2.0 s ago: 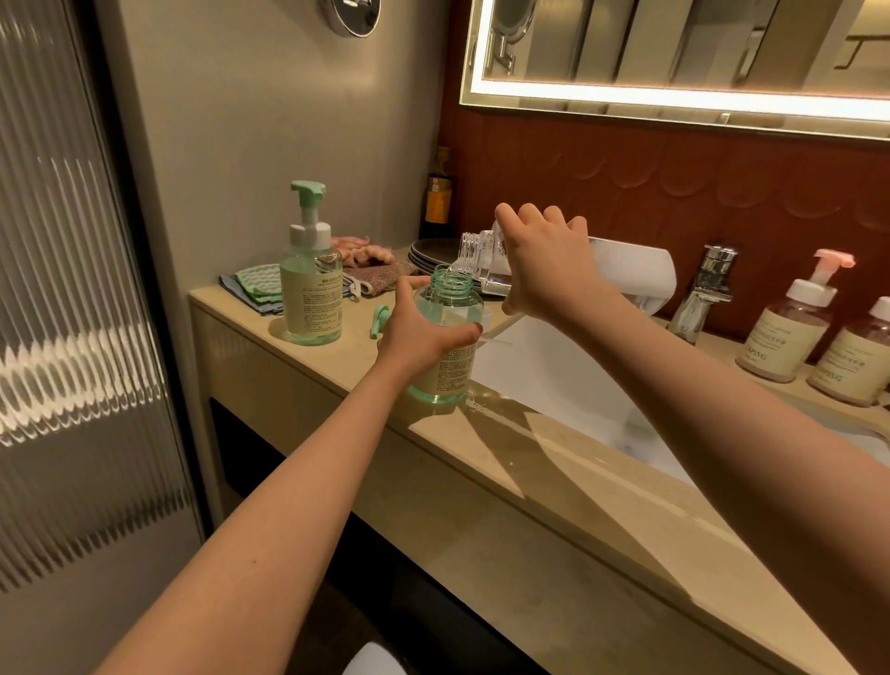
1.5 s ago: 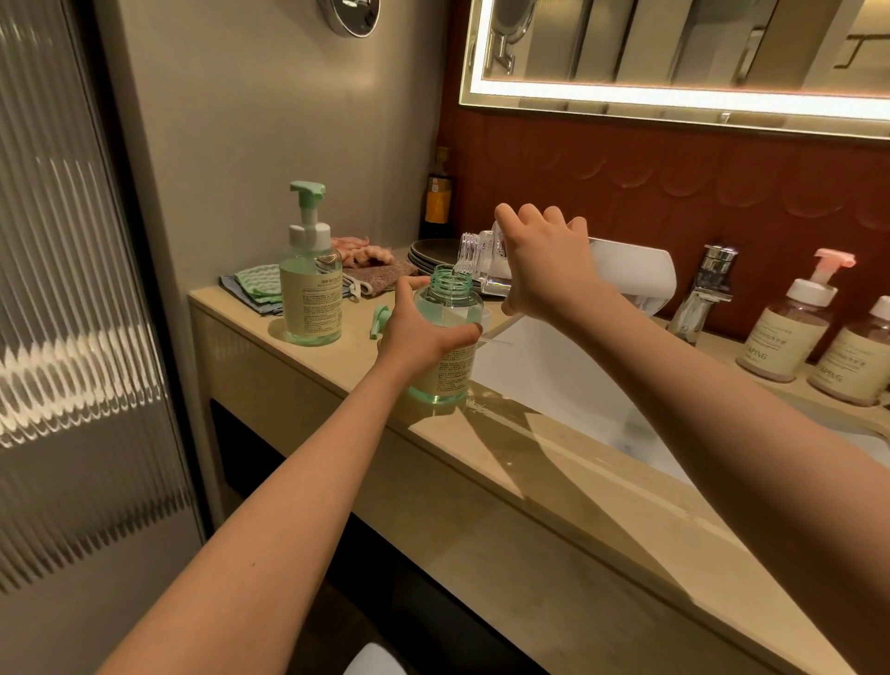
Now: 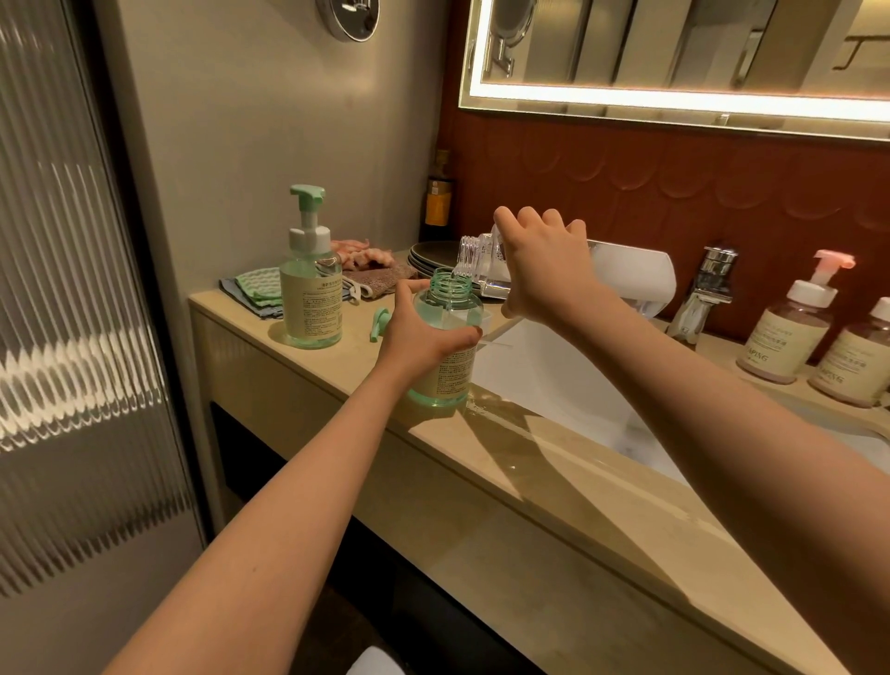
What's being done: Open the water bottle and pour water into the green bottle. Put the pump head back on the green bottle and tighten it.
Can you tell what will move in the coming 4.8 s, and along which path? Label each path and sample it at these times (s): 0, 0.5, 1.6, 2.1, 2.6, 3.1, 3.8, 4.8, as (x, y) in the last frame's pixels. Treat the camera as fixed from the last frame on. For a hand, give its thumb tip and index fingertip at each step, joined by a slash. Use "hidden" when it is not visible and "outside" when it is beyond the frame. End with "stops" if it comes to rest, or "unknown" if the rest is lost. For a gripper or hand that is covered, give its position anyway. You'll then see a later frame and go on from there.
clear water bottle: (577, 273) (577, 273) (527, 307) (467, 293) (387, 285) (395, 284) stops
green bottle: (445, 348) (445, 348) (442, 347) (396, 350) (339, 336) (369, 357) (398, 362) (481, 359)
green and white pump head: (380, 326) (380, 326) (380, 326) (380, 326) (380, 326) (380, 326) (459, 263) (754, 19)
left hand: (477, 328)/(431, 282) (477, 328)/(431, 282) (477, 328)/(431, 282) (431, 328)/(387, 279) (373, 313)/(326, 263) (408, 341)/(360, 287) (436, 347)/(390, 292) (524, 340)/(471, 291)
right hand: (506, 303)/(496, 220) (507, 301)/(497, 218) (486, 277)/(523, 244) (422, 265)/(451, 239) (340, 264)/(374, 242) (420, 269)/(409, 275) (444, 303)/(455, 276) (528, 134)/(565, 120)

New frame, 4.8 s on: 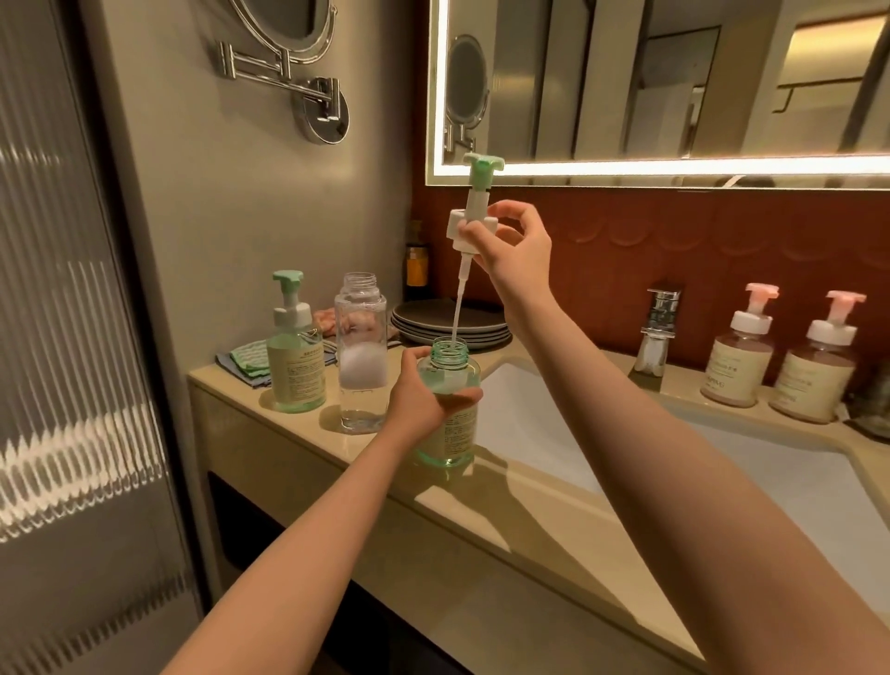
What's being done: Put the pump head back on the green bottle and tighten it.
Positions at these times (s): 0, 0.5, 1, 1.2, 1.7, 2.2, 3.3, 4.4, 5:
green bottle: (448, 409) (450, 410) (448, 412) (448, 415) (448, 414) (447, 414) (448, 414) (467, 402) (543, 355)
green and white pump head: (473, 220) (445, 315) (436, 334) (438, 339) (439, 341) (443, 336) (446, 328) (475, 316) (557, 275)
left hand: (482, 389)/(435, 349) (478, 388)/(432, 350) (476, 389)/(433, 350) (474, 390)/(434, 352) (476, 393)/(434, 351) (479, 384)/(437, 353) (478, 391)/(436, 354) (489, 376)/(453, 342) (571, 325)/(533, 304)
right hand: (459, 223)/(488, 209) (445, 329)/(461, 309) (447, 348)/(457, 334) (455, 358)/(458, 350) (475, 351)/(454, 324) (447, 352)/(434, 330) (416, 344)/(452, 328) (448, 338)/(460, 322) (534, 288)/(551, 270)

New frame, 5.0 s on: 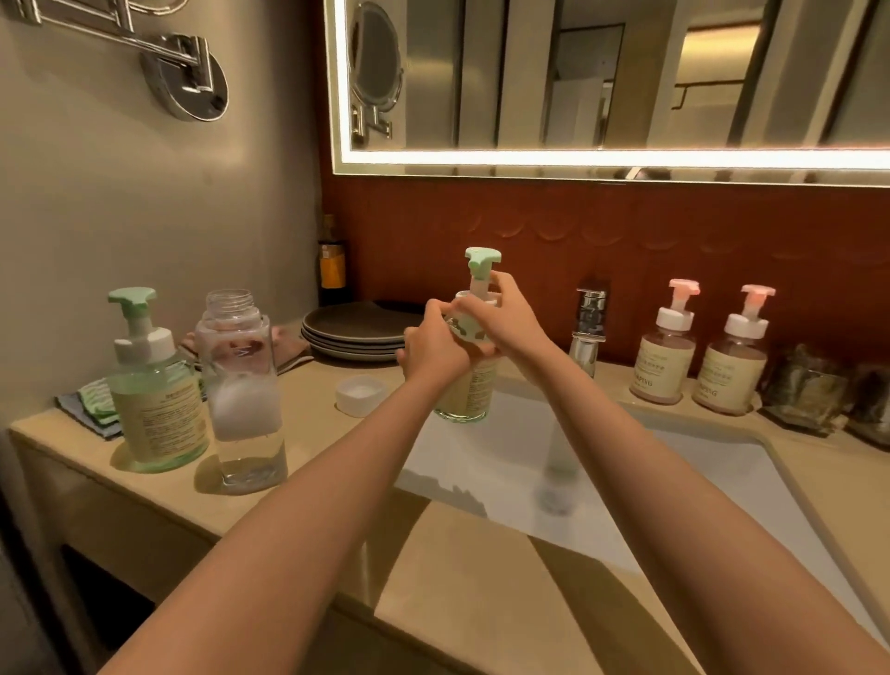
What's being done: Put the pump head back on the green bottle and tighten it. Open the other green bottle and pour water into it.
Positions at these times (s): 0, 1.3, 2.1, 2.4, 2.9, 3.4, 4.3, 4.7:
green bottle: (469, 373) (491, 337) stops
green bottle: (160, 413) (160, 413) (160, 413) (160, 413) (160, 413) (161, 419) (154, 376) (311, 405)
green and white pump head: (140, 331) (140, 331) (140, 331) (140, 331) (140, 331) (136, 333) (155, 229) (312, 260)
left hand: (498, 337)/(455, 314) (510, 314)/(474, 286) (421, 234)/(406, 208) (268, 181)/(258, 154) (87, 325)/(46, 278) (202, 388)/(125, 356) (177, 317)/(107, 281) (329, 363)/(300, 312)
right hand: (453, 298)/(473, 275) (502, 333)/(517, 312) (395, 285)/(415, 268) (294, 253)/(309, 238) (97, 291)/(115, 256) (119, 319)/(118, 293) (24, 234)/(101, 257) (235, 300)/(260, 313)

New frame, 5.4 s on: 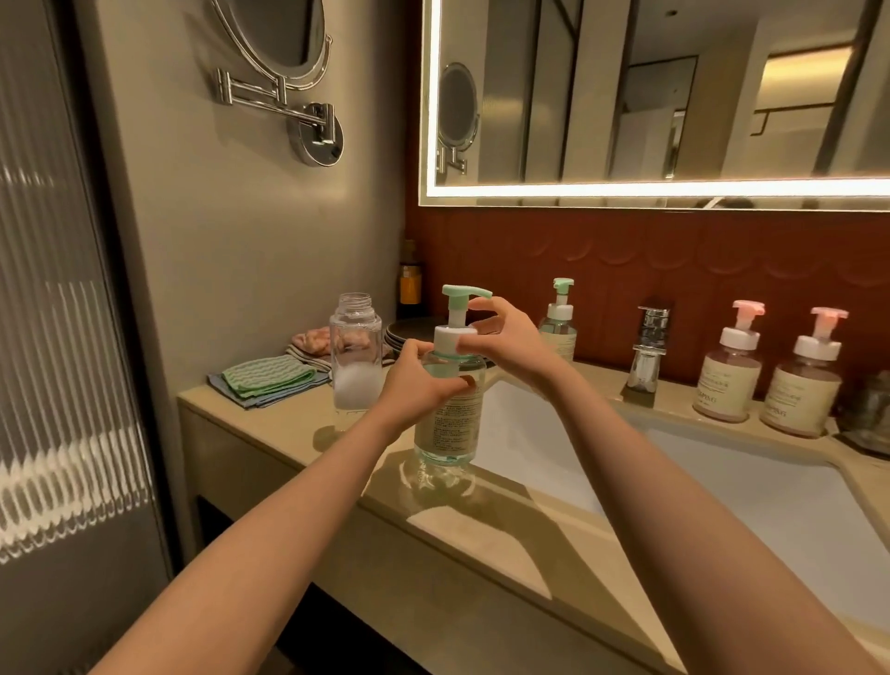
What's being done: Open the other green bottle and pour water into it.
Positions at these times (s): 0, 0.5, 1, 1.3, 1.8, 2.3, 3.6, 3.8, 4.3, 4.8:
green bottle: (449, 409) (444, 415) (444, 409) (444, 410) (444, 409) (445, 396) (401, 421) (381, 428) (378, 434) (374, 432)
green and white pump head: (456, 323) (463, 324) (464, 326) (459, 321) (460, 320) (450, 308) (435, 333) (425, 365) hidden hidden
left hand: (473, 380)/(443, 348) (476, 382)/(437, 348) (475, 382)/(436, 349) (473, 377)/(434, 347) (468, 376)/(434, 344) (472, 375)/(453, 348) (430, 395)/(393, 361) (417, 411)/(381, 368) (396, 424)/(374, 378) (395, 422)/(375, 377)
right hand: (444, 341)/(465, 303) (426, 340)/(463, 318) (432, 337)/(472, 322) (420, 337)/(467, 323) (431, 339)/(467, 322) (435, 330)/(459, 295) (425, 355)/(440, 318) (416, 385)/(434, 357) (397, 390)/(403, 386) (396, 357)/(389, 336)

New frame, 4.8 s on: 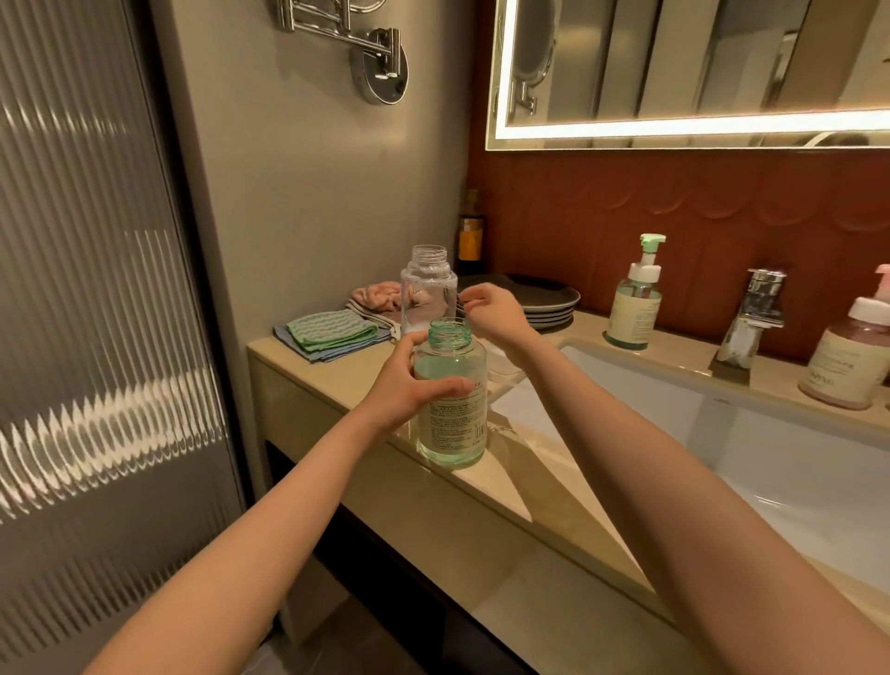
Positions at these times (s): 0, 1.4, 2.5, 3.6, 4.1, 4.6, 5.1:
clear water bottle: (428, 306) (579, 331) (594, 318) (599, 308) stops
green bottle: (451, 398) (473, 386) (479, 382) stops
left hand: (473, 388)/(447, 338) (503, 368)/(467, 320) (510, 365)/(466, 320) (511, 366)/(461, 330) stops
right hand: (468, 318)/(460, 295) (521, 332)/(550, 293) (525, 343)/(538, 274) (537, 338)/(540, 273) (546, 327)/(538, 260) stops

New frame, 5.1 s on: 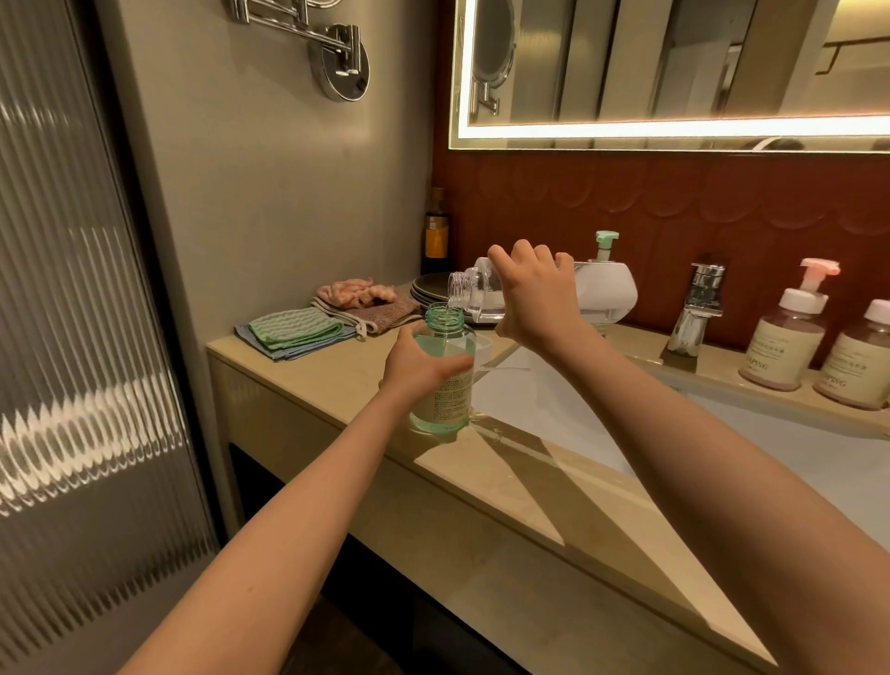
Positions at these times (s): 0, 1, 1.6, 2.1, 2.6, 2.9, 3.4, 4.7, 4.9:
right hand: (504, 316)/(493, 254) (506, 315)/(492, 253) (509, 311)/(491, 254) (509, 311)/(492, 254) (510, 307)/(490, 255) (510, 307)/(490, 255) stops

